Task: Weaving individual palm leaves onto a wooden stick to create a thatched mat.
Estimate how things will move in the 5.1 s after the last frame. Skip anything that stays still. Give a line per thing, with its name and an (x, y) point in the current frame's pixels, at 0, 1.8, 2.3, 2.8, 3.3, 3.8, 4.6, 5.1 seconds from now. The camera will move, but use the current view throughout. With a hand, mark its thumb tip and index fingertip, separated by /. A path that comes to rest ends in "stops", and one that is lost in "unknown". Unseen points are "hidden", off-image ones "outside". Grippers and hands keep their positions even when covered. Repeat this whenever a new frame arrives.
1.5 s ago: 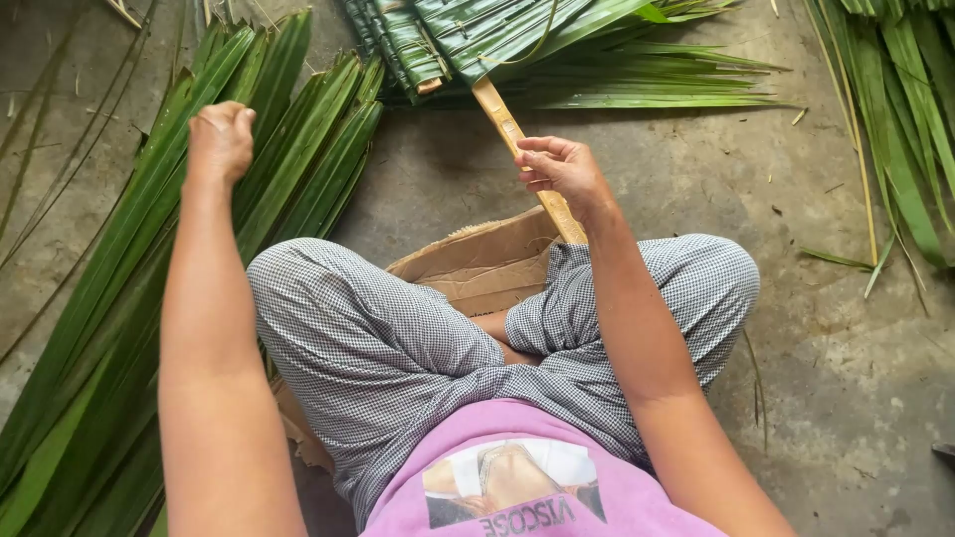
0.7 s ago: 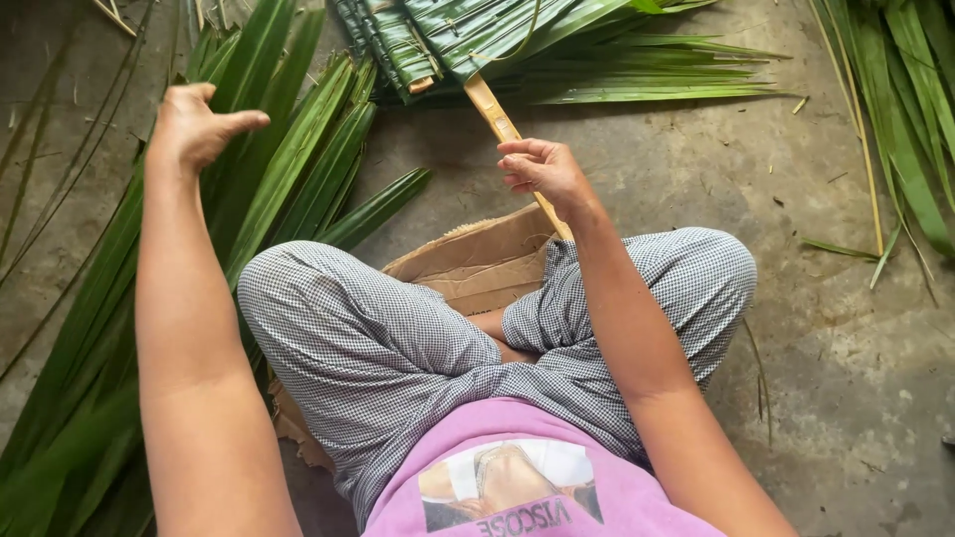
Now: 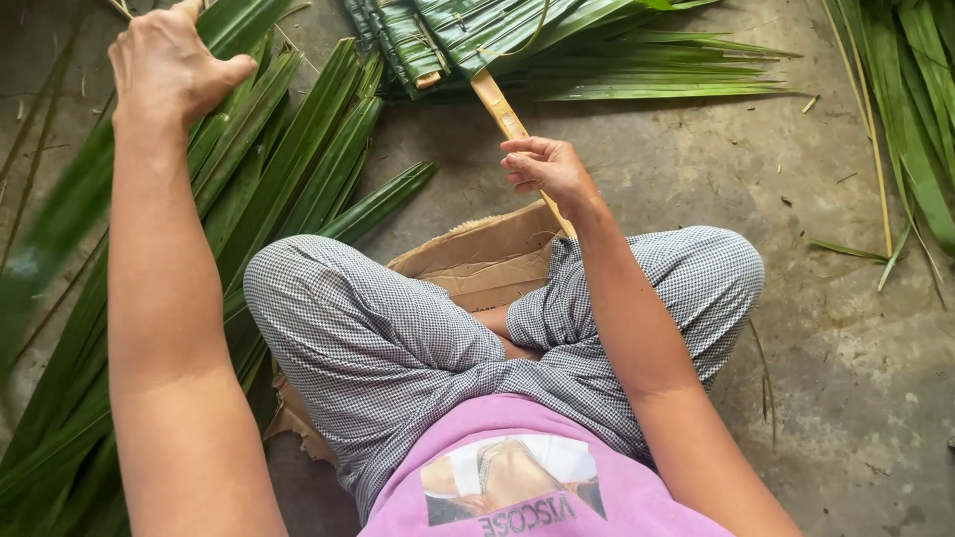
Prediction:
pair of long green palm leaves: (119, 134) outside (70, 88) (215, 111) (307, 125) (372, 136) (369, 146) (370, 152)
single dark green palm leaf: (321, 242) (189, 242) (169, 266) (193, 265) (191, 272) (177, 276) (198, 253) (198, 253)
left hand: (237, 60)/(207, 14) outside (190, 30)/(178, 21) unknown
right hand: (510, 159)/(504, 149) (505, 161)/(499, 149) (454, 196)/(441, 177) (404, 224)/(382, 210) (396, 225)/(382, 193) (437, 217)/(427, 185) (468, 165)/(454, 157) (467, 150)/(454, 140)

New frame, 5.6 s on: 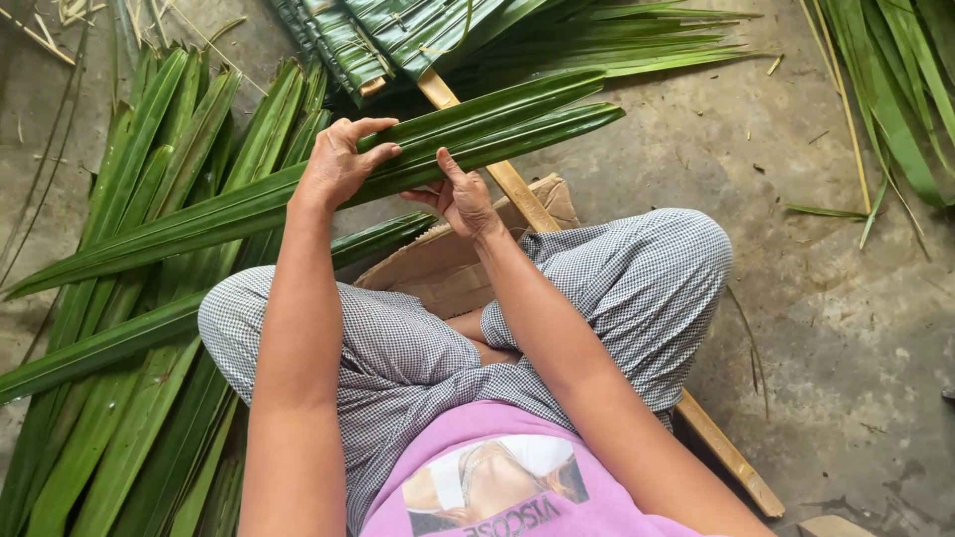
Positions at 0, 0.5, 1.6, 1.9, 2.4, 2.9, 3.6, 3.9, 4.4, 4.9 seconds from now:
pair of long green palm leaves: (346, 176) (348, 182) (343, 192) (340, 195) (373, 164) (359, 167) (359, 179) stops
left hand: (397, 154)/(395, 123) (398, 158)/(396, 128) (411, 157)/(401, 133) (418, 154)/(405, 130) (436, 141)/(426, 100) (431, 130)/(423, 101) (421, 140)/(419, 116) (407, 129)/(410, 129) (403, 142)/(407, 142) (403, 119)/(406, 114)
right hand: (441, 152)/(429, 151) (438, 152)/(426, 161) (448, 137)/(447, 153) (454, 133)/(454, 146) (490, 81)/(488, 86) (472, 78)/(480, 88) (465, 95)/(476, 107) stops

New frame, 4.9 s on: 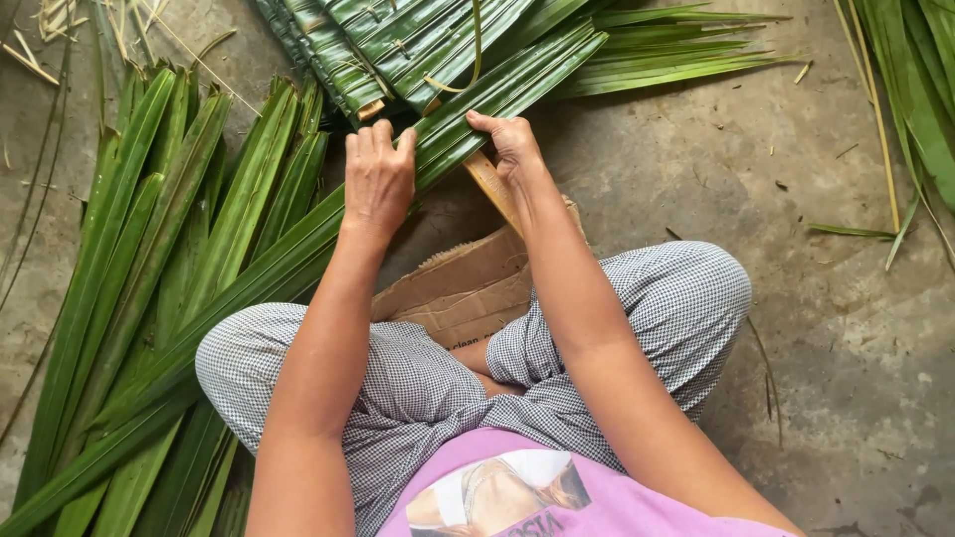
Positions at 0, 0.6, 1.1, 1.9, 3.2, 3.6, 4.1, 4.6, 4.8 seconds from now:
pair of long green palm leaves: (352, 209) (351, 213) (351, 212) (417, 183) (541, 73) (544, 85) (541, 90) (543, 78) (545, 77)
left hand: (401, 141)/(404, 136) (414, 152)/(417, 125) (429, 160)/(420, 129) (461, 120)/(451, 148) (457, 124)/(453, 132) (458, 126)/(454, 134) (450, 128)/(452, 137) stops
right hand: (465, 112)/(476, 117) (465, 111)/(476, 117) (468, 112)/(477, 119) (467, 119)/(478, 126) (555, 75)/(577, 71) (556, 88)/(582, 84) (536, 100)/(546, 114) (510, 69)/(527, 86) (510, 69)/(534, 95)

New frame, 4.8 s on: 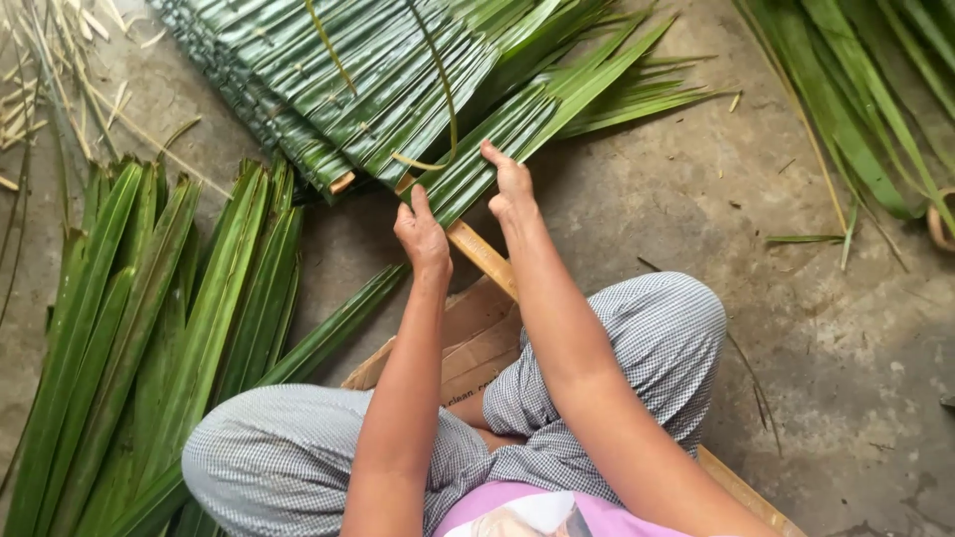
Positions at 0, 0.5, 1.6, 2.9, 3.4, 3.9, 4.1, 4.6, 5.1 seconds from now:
pair of long green palm leaves: (504, 134) (527, 147) (509, 137) (498, 126) (499, 119) (507, 124) (501, 122) stops
left hand: (418, 190)/(429, 200) (412, 186)/(427, 196) (407, 196)/(418, 183) (404, 192)/(421, 207) (385, 173)/(408, 167) (394, 167)/(401, 196) (395, 168)/(404, 196) (396, 167)/(412, 186) (405, 165)/(413, 176)
right hand: (472, 131)/(496, 148) (491, 148)/(503, 161) (486, 126)/(502, 143) (482, 125)/(482, 123) (478, 122)/(477, 127) (486, 128)/(485, 143) (481, 120)/(480, 135) (479, 119)/(474, 131) (470, 120)/(469, 120)

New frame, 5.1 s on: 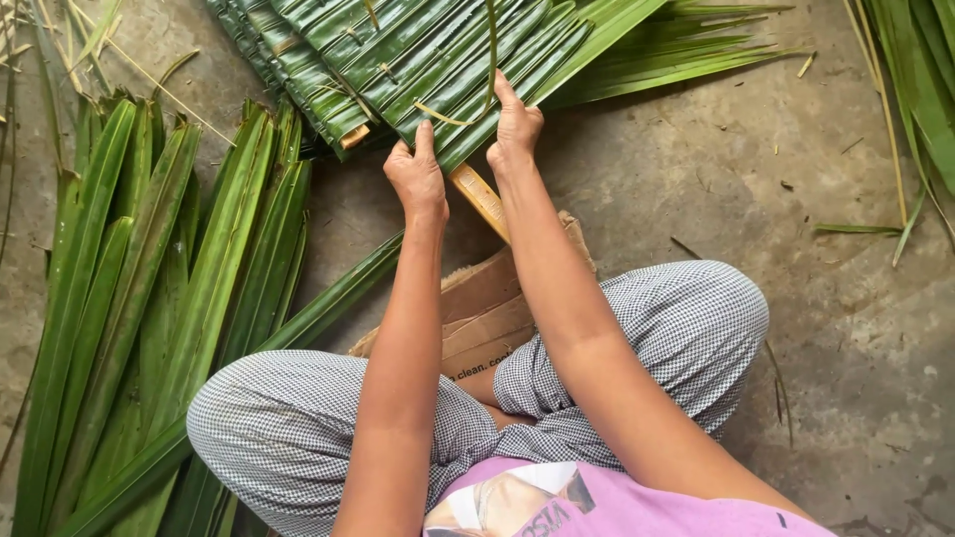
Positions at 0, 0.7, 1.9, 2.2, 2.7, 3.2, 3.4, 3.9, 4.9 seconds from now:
thin yellow-green stitching strip: (492, 45) (492, 45) (462, 143) (494, 165) (558, 180) (566, 152) (579, 195) (660, 103) (598, 80)
left hand: (425, 125)/(433, 137) (412, 131)/(418, 162) (405, 103)/(401, 111) (409, 109)/(410, 116) (413, 109)/(409, 121) (419, 104)/(410, 117) (421, 111)/(415, 111) (441, 133)/(443, 128) (440, 172)/(441, 153)
right hand: (498, 76)/(496, 76) (445, 106)/(466, 119) (447, 119)/(446, 118) (445, 124)/(442, 121) (444, 119)/(443, 118) (443, 122)/(442, 118) (445, 112)/(442, 113) (460, 107)/(459, 105) (460, 109)/(464, 108)

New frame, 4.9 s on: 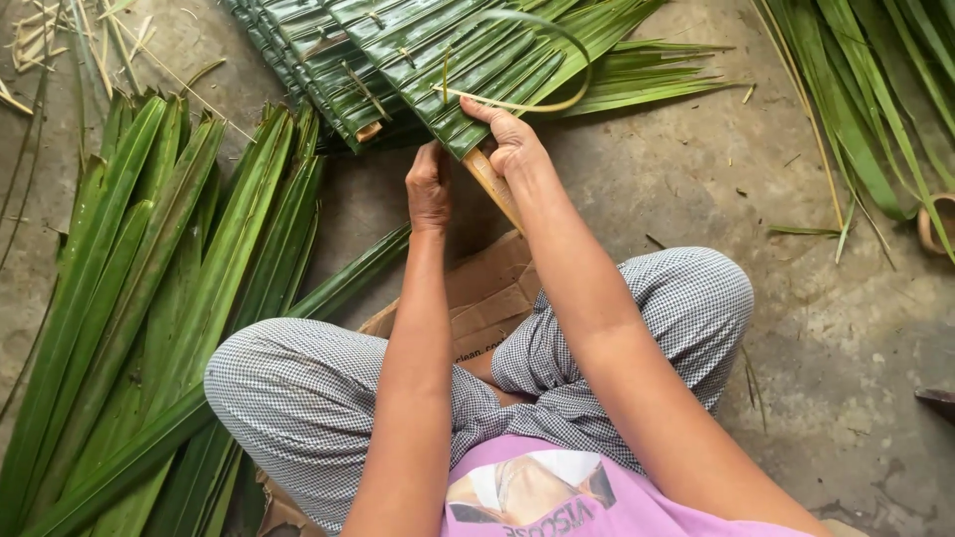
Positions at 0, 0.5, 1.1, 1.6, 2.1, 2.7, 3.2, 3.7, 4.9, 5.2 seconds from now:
pair of long green palm leaves: (522, 78) (524, 83) (525, 88) (522, 91) (524, 104) (535, 108) (527, 101) (495, 119) (521, 106) (526, 102)
thatched palm mat on wooden stick: (445, 48) (448, 53) (450, 57) (450, 56) (441, 65) (434, 53) (427, 61) (415, 70) (441, 72) (443, 68)
thin yellow-green stitching strip: (586, 78) (601, 68) (610, 70) (600, 77) (539, 115) (507, 79) (539, 217) (542, 194) (469, 76) (471, 64)
left hand: (445, 157)/(447, 139) (450, 157)/(449, 145) (458, 155)/(457, 144) (461, 149)/(466, 160) (455, 155)/(452, 152) (537, 170)/(546, 185) (691, 298)/(689, 311) (591, 2)/outside (419, 89)/(418, 90) (404, 104)/(408, 92)
right hand: (465, 104)/(467, 105) (465, 107)/(467, 107) (463, 109)/(468, 112) (460, 102)/(473, 116) (447, 129)/(453, 139) (463, 138)/(462, 139) (467, 136)/(466, 131) (465, 139)/(493, 112) (456, 136)/(457, 138) (459, 132)/(461, 139)

